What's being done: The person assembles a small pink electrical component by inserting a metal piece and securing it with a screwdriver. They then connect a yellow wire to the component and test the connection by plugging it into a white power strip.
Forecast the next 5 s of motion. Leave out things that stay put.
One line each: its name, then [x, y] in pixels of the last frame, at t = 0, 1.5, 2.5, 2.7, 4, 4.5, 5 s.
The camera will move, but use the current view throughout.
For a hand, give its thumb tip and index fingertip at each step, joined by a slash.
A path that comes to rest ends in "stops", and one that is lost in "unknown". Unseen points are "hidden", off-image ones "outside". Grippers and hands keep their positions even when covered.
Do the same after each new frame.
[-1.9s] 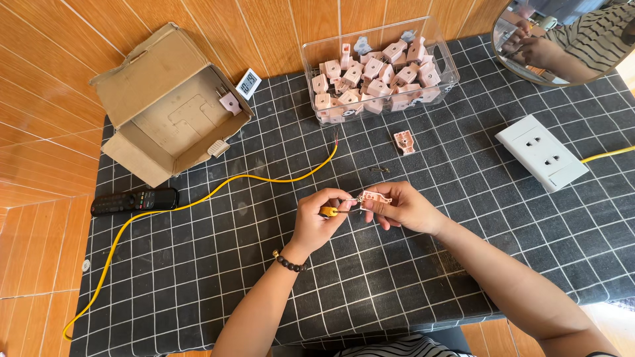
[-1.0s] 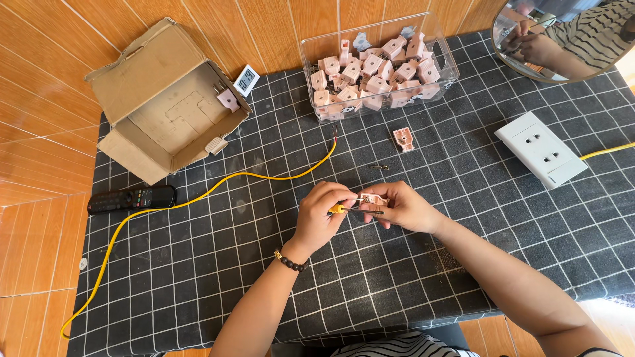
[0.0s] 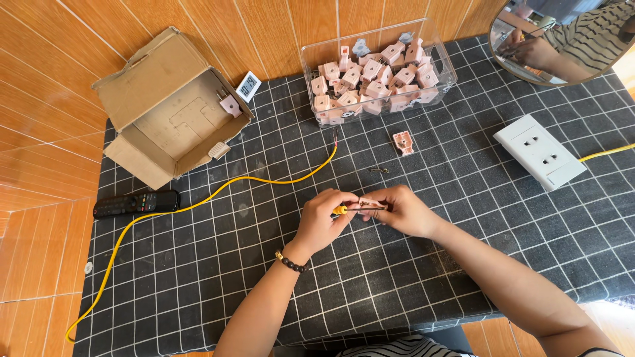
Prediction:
yellow-handled screwdriver: [344, 210] [349, 190] [347, 188] [346, 190] [350, 187] [346, 187] [321, 184]
pink plug body half: [371, 203] [399, 161] [394, 169] [393, 169] [391, 173] [397, 164] [396, 161]
metal plug prong: hidden [388, 151] [382, 158] [381, 158] [380, 163] [384, 154] [380, 159]
left hand: [354, 207]/[357, 201] [348, 199]/[347, 185] [344, 196]/[353, 188] [340, 192]/[344, 185] [344, 193]/[349, 187] [343, 196]/[353, 189] [335, 184]/[329, 172]
right hand: [361, 212]/[352, 202] [390, 165]/[389, 154] [388, 172]/[388, 157] [387, 173]/[388, 158] [386, 177]/[385, 162] [388, 170]/[389, 162] [396, 156]/[386, 162]

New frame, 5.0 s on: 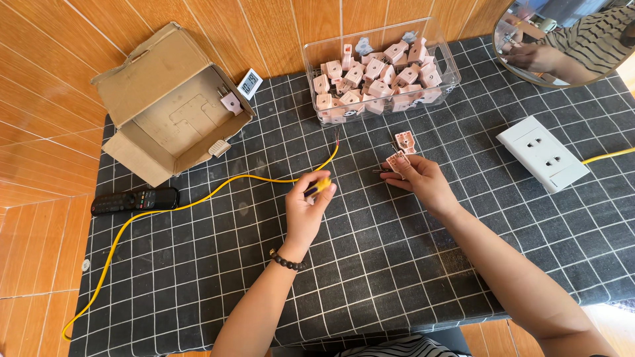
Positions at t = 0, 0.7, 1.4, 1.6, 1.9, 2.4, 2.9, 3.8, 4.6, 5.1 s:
yellow-handled screwdriver: [321, 185] [333, 217] [339, 229] [340, 228] [340, 229] [342, 232] [341, 232] [342, 194] [341, 191] [342, 188]
pink plug body half: [397, 163] [381, 182] [367, 203] [368, 204] [367, 205] [370, 211] [370, 211] [390, 168] stops
metal plug prong: [382, 160] [376, 167] [356, 193] [357, 193] hidden hidden hidden [392, 155] [390, 156] [385, 159]
metal plug prong: hidden [356, 190] [354, 200] [355, 201] [355, 201] [358, 206] [358, 206] [384, 157] stops
left hand: [336, 185]/[330, 173] [341, 191]/[349, 184] [349, 200]/[356, 200] [348, 201]/[355, 201] [348, 201]/[355, 201] [352, 205]/[359, 203] [352, 205]/[359, 202] [344, 197]/[341, 188] [343, 196]/[340, 186] [338, 196]/[340, 186]
right hand: [398, 157]/[387, 163] [379, 177]/[365, 185] [364, 204]/[362, 216] [364, 207]/[361, 216] [362, 210]/[361, 215] [362, 215]/[363, 223] [363, 215]/[363, 223] [385, 169]/[380, 162] [385, 171]/[382, 161] [384, 175]/[382, 170]

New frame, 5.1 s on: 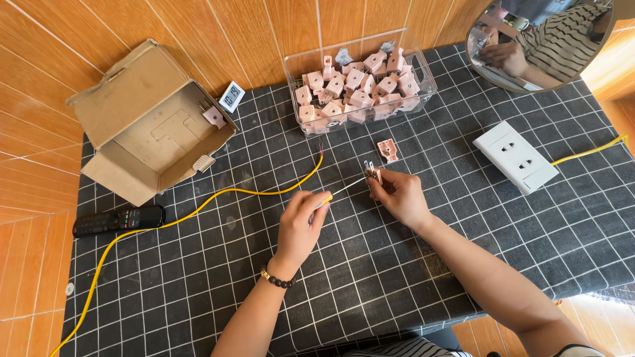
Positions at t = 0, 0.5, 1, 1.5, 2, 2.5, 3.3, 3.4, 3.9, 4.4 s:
yellow-handled screwdriver: [329, 198] [332, 200] [331, 199] [327, 203] [323, 193] [309, 189] [298, 199] stops
pink plug body half: [376, 177] [377, 177] [378, 176] [375, 178] [383, 162] [369, 164] [362, 191] stops
pink plug cover half: [388, 151] [388, 151] [388, 151] [388, 151] [388, 151] [376, 151] [336, 209] [335, 209] [337, 204] [340, 203]
left hand: [326, 205]/[328, 195] [326, 205]/[328, 197] [330, 206]/[334, 195] [326, 204]/[329, 191] [324, 199]/[326, 188] [305, 198]/[310, 187] [342, 217]/[337, 202] [343, 217]/[337, 200] [343, 218]/[335, 192] [342, 217]/[337, 186]
right hand: [370, 182]/[369, 176] [372, 183]/[373, 176] [373, 180]/[376, 173] [371, 182]/[373, 173] [377, 166]/[386, 172] [367, 174]/[372, 178] [359, 185]/[349, 188] [359, 186]/[349, 189] stops

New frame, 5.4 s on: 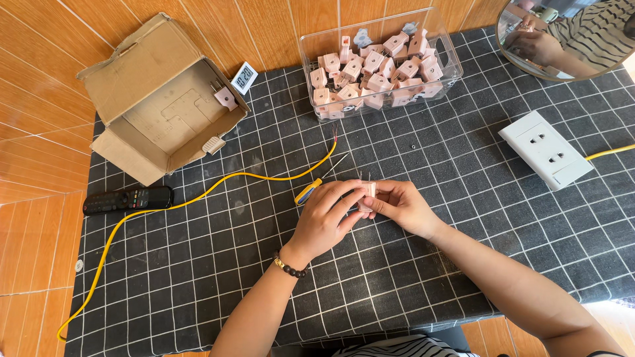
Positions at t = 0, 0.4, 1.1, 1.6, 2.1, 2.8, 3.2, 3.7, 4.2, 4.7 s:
pink plug body half: [372, 193] [374, 194] [384, 175] [370, 184] [366, 191] [363, 192] [361, 196] [362, 196] stops
pink plug cover half: [366, 198] [367, 198] [382, 175] [369, 185] [363, 192] [358, 192] [356, 196] [357, 197] stops
left hand: [362, 209]/[367, 190] [367, 212]/[371, 191] [348, 200]/[348, 198] [355, 199]/[358, 195] [359, 201]/[364, 200] [356, 196]/[354, 195] [355, 195]/[348, 187] [365, 214]/[356, 181] [365, 218]/[360, 185] [368, 218]/[359, 184]
right hand: [362, 202]/[354, 189] [363, 202]/[358, 188] [377, 178]/[373, 170] [359, 201]/[361, 178] [355, 209]/[358, 184] [366, 198]/[354, 182] [363, 200]/[352, 183] [363, 196]/[351, 185] [366, 203]/[353, 195] [365, 202]/[352, 202]

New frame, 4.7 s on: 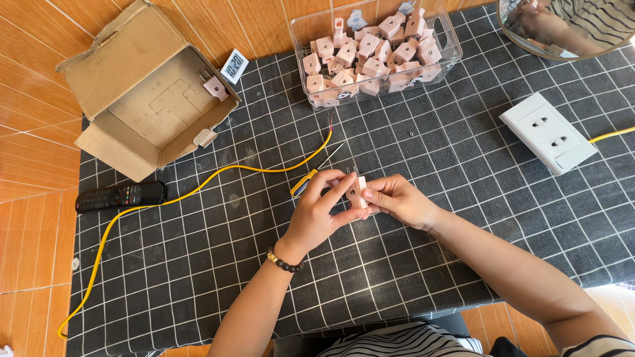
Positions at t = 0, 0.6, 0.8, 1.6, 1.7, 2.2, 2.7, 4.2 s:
yellow-handled screwdriver: [311, 176] [311, 176] [311, 176] [311, 176] [311, 176] [311, 176] [312, 174] [336, 185]
pink plug body half: [360, 191] [358, 186] [351, 184] [361, 192] [362, 197] [354, 190] [387, 148] [383, 151]
pink plug cover half: [355, 192] [355, 187] [350, 185] [360, 193] [361, 198] [353, 191] [387, 149] [379, 152]
left hand: [364, 210]/[354, 175] [354, 189]/[350, 184] [345, 183]/[345, 181] [354, 192]/[351, 186] [357, 195]/[354, 188] [354, 191]/[347, 186] [310, 182]/[312, 170] [338, 188]/[338, 178]
right hand: [360, 192]/[348, 193] [357, 197]/[351, 204] [390, 152]/[389, 144] [366, 177]/[363, 180] [362, 184]/[357, 189] [357, 202]/[351, 193] [383, 156]/[384, 148] [377, 165]/[388, 153]

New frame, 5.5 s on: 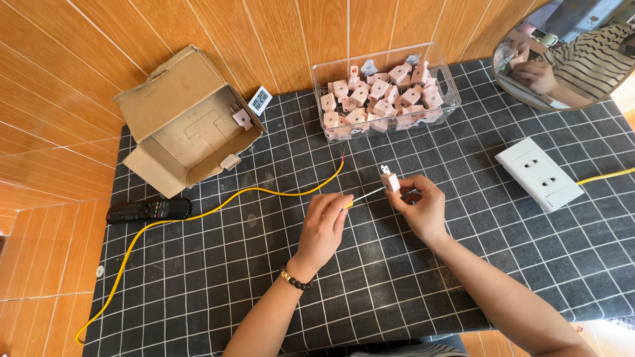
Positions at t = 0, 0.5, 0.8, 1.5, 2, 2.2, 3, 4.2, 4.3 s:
yellow-handled screwdriver: [350, 203] [346, 204] [345, 204] [349, 205] [354, 212] [351, 215] [360, 213] [347, 220] [347, 220]
pink plug body half: [392, 182] [391, 183] [392, 182] [393, 179] [397, 180] [395, 184] [389, 188] [231, 129] [233, 127]
pink plug cover half: [388, 183] [387, 184] [388, 183] [389, 180] [394, 181] [392, 185] [386, 189] [231, 129] [233, 127]
left hand: [344, 209]/[351, 194] [342, 206]/[343, 191] [337, 204]/[339, 190] [338, 204]/[342, 193] [348, 208]/[365, 207] [354, 222]/[359, 211] [359, 220]/[360, 210] [233, 128]/[228, 127] [233, 128]/[227, 124]
right hand: [387, 192]/[399, 182] [385, 192]/[397, 182] [386, 192]/[399, 182] [388, 189]/[401, 180] [392, 188]/[403, 180] [391, 194]/[403, 184] [390, 197]/[395, 187] [366, 219]/[365, 206] [365, 218]/[365, 206]

